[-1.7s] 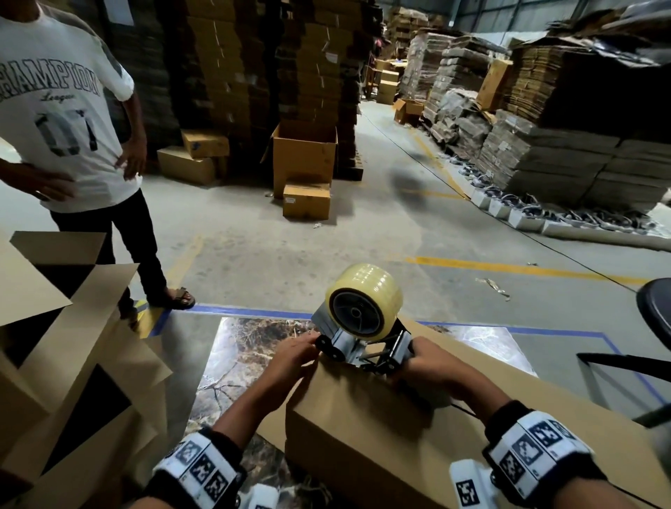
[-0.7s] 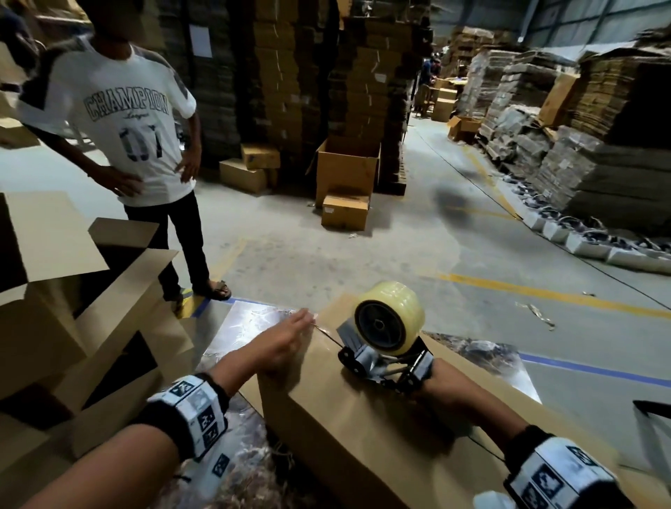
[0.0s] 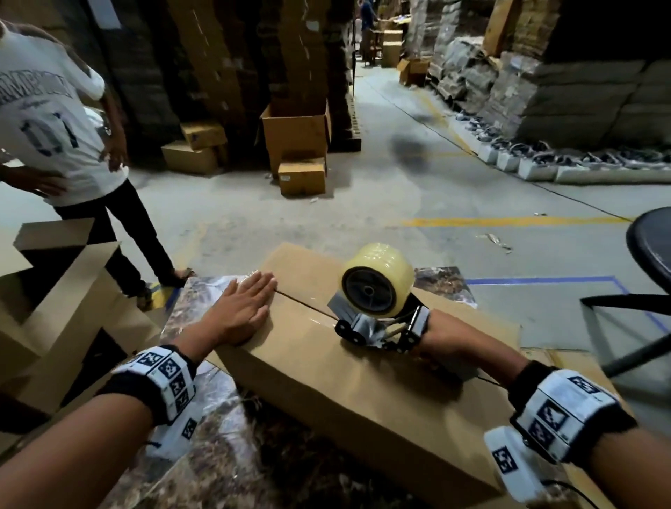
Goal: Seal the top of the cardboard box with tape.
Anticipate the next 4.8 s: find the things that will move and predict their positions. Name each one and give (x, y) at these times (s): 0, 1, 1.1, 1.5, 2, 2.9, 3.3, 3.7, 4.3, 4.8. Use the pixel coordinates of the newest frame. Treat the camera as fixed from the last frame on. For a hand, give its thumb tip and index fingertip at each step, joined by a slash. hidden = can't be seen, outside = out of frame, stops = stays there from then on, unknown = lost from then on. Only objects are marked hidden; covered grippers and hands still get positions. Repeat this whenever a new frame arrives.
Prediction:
brown cardboard box: (351, 373) (365, 362) (362, 360) (326, 336) (325, 337) (337, 331) (342, 327) (343, 324) (335, 317) (335, 322)
tape dispenser gun with clear tape roll: (377, 310) (444, 337) (439, 335) (395, 305) (465, 332) (514, 357) (529, 372) (503, 399) (501, 382) (459, 349)
left hand: (267, 305)/(275, 278) (403, 382)/(389, 325) (398, 378)/(386, 324) (362, 348)/(349, 300) (364, 346)/(348, 297) (467, 396)/(440, 331) (471, 397)/(455, 339) (468, 396)/(454, 338) (381, 379)/(389, 329) (373, 381)/(382, 327)
right hand: (415, 354)/(409, 344) (493, 388)/(490, 376) (485, 383)/(485, 375) (433, 347)/(442, 345) (511, 383)/(514, 372) (568, 404)/(572, 400) (575, 422)/(579, 413) (536, 452)/(535, 441) (485, 402)/(490, 410) (441, 363)/(444, 374)

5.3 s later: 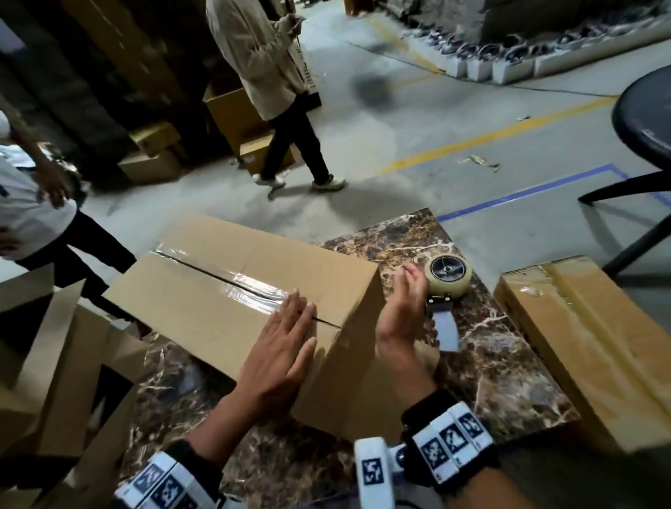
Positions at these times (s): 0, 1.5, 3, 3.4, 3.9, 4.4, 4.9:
brown cardboard box: (260, 310) (205, 297) (197, 316) (190, 325) (170, 321) (167, 326) (175, 317)
left hand: (317, 339)/(312, 300) (245, 307)/(265, 267) (78, 312)/(90, 335) (88, 309)/(107, 328) (55, 323)/(64, 340) (53, 371)/(76, 379) (70, 326)/(76, 319)
right hand: (401, 268)/(407, 262) (277, 288)/(319, 260) (94, 343)/(139, 300) (245, 279)/(304, 252) (287, 249)/(303, 251) (140, 302)/(164, 273) (114, 356)/(143, 314)

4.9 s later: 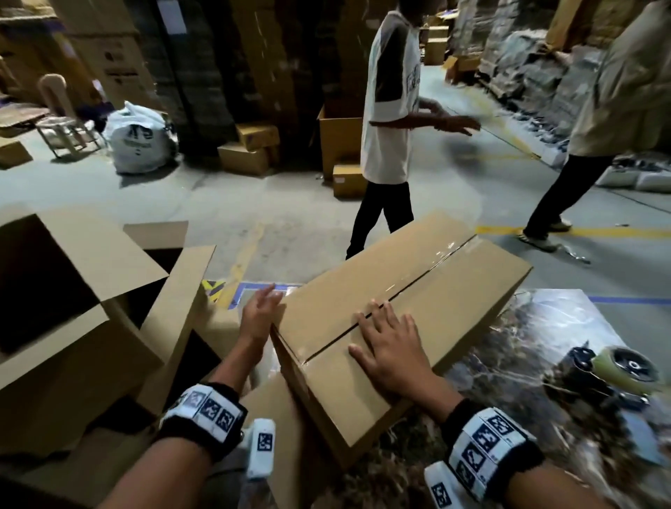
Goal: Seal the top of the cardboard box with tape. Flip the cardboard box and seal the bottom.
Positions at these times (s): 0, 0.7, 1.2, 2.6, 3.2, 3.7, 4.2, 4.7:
brown cardboard box: (390, 323) (402, 315) (401, 316) (424, 303) (423, 304) (425, 329) stops
tape dispenser gun with clear tape roll: (613, 388) (613, 388) (613, 388) (624, 388) (623, 385) (556, 290) (430, 300) (400, 318)
left hand: (280, 296)/(279, 290) (324, 328)/(323, 307) (326, 327)/(326, 307) (525, 348)/(482, 309) (538, 348)/(493, 323) (459, 288)/(480, 309) (405, 331)/(417, 323) (386, 375)/(383, 360)
right hand: (351, 346)/(357, 310) (381, 372)/(388, 325) (384, 395)/(388, 328) (621, 412)/(630, 430) (617, 425)/(623, 429) (584, 353)/(588, 347) (472, 362)/(479, 362) (447, 379)/(452, 382)

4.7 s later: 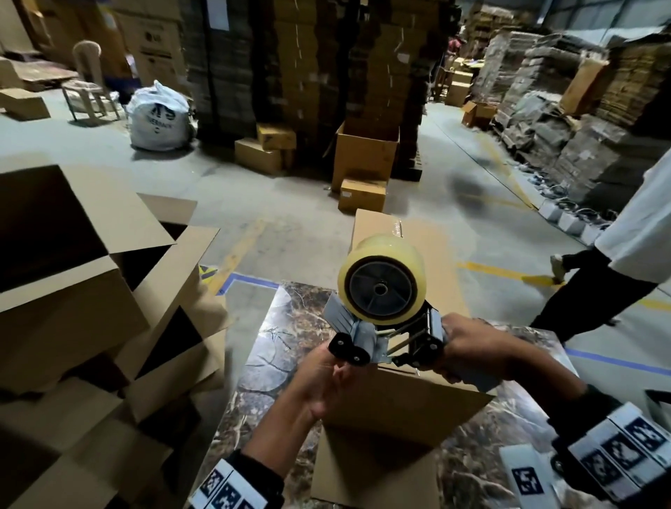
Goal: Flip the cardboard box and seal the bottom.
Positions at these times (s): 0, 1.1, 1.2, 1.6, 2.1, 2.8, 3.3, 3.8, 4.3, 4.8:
brown cardboard box: (404, 341) (404, 341) (404, 341) (404, 341) (415, 324) (414, 332) (428, 320) (422, 327) (429, 323) (427, 324)
tape dispenser gun with clear tape roll: (385, 313) (417, 336) (416, 337) (415, 348) (403, 344) (473, 361) (472, 358) (522, 365) (518, 368) (516, 394)
left hand: (364, 358)/(363, 346) (319, 345)/(317, 318) (319, 345)/(316, 318) (335, 362)/(328, 332) (344, 345)/(340, 374) (348, 348)/(345, 367) (408, 385)/(399, 358) (398, 384)/(396, 357) (473, 389)/(458, 368) (456, 392)/(456, 369)
right hand: (417, 368)/(421, 371) (450, 373)/(458, 376) (448, 375)/(456, 375) (439, 373)/(444, 370) (449, 374)/(448, 372) (507, 395)/(512, 387) (510, 396)/(511, 382) (564, 403)/(575, 393) (569, 407)/(581, 393) (576, 430)/(558, 408)

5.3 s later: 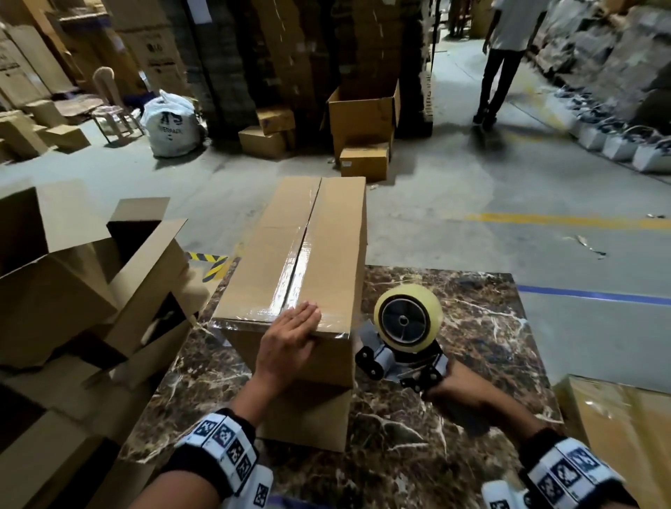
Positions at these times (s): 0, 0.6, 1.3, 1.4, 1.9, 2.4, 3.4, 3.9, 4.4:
brown cardboard box: (299, 275) (307, 273) (285, 273) (284, 269) (287, 275) (288, 274) (291, 275) (283, 272) (286, 265)
tape dispenser gun with clear tape roll: (405, 346) (453, 386) (430, 374) stops
left hand: (309, 348)/(318, 314) (307, 342)/(317, 312) (314, 328)/(325, 323) (305, 317)/(318, 324) (309, 317)/(320, 305) (310, 340)/(322, 305) (290, 353)/(315, 304) (256, 301)/(273, 284) (215, 303)/(213, 292)
right hand: (431, 405)/(428, 391) (430, 401)/(435, 411) (396, 288)/(388, 291) (361, 265)/(363, 274) (359, 283)/(346, 310) (339, 291)/(344, 294) (340, 319)/(351, 317) (282, 291)/(299, 291) (275, 296)/(299, 296)

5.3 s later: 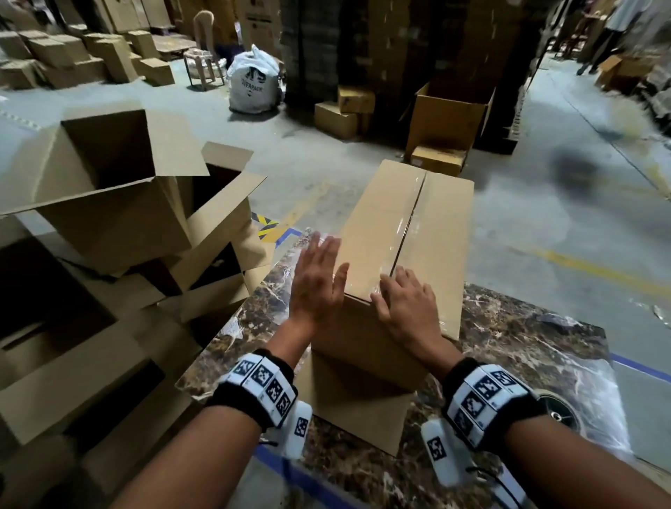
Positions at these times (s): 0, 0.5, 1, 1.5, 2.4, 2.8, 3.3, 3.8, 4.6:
brown cardboard box: (398, 268) (396, 260) (392, 256) (397, 265) (355, 251) (323, 269) (331, 260) (330, 198) (357, 269)
left hand: (345, 264)/(338, 241) (341, 280)/(347, 266) (344, 280)/(348, 268) (335, 217)/(337, 214) (319, 242)/(311, 239) (284, 256)/(260, 248) (268, 187)/(259, 192) (242, 144)/(229, 146) (277, 224)/(259, 216)
right hand: (372, 293)/(379, 278) (386, 317)/(391, 291) (370, 299)/(396, 285) (455, 279)/(491, 282) (417, 233)/(425, 234) (385, 256)/(411, 242) (378, 298)/(427, 297) (446, 196)/(468, 189) (357, 281)/(405, 277)

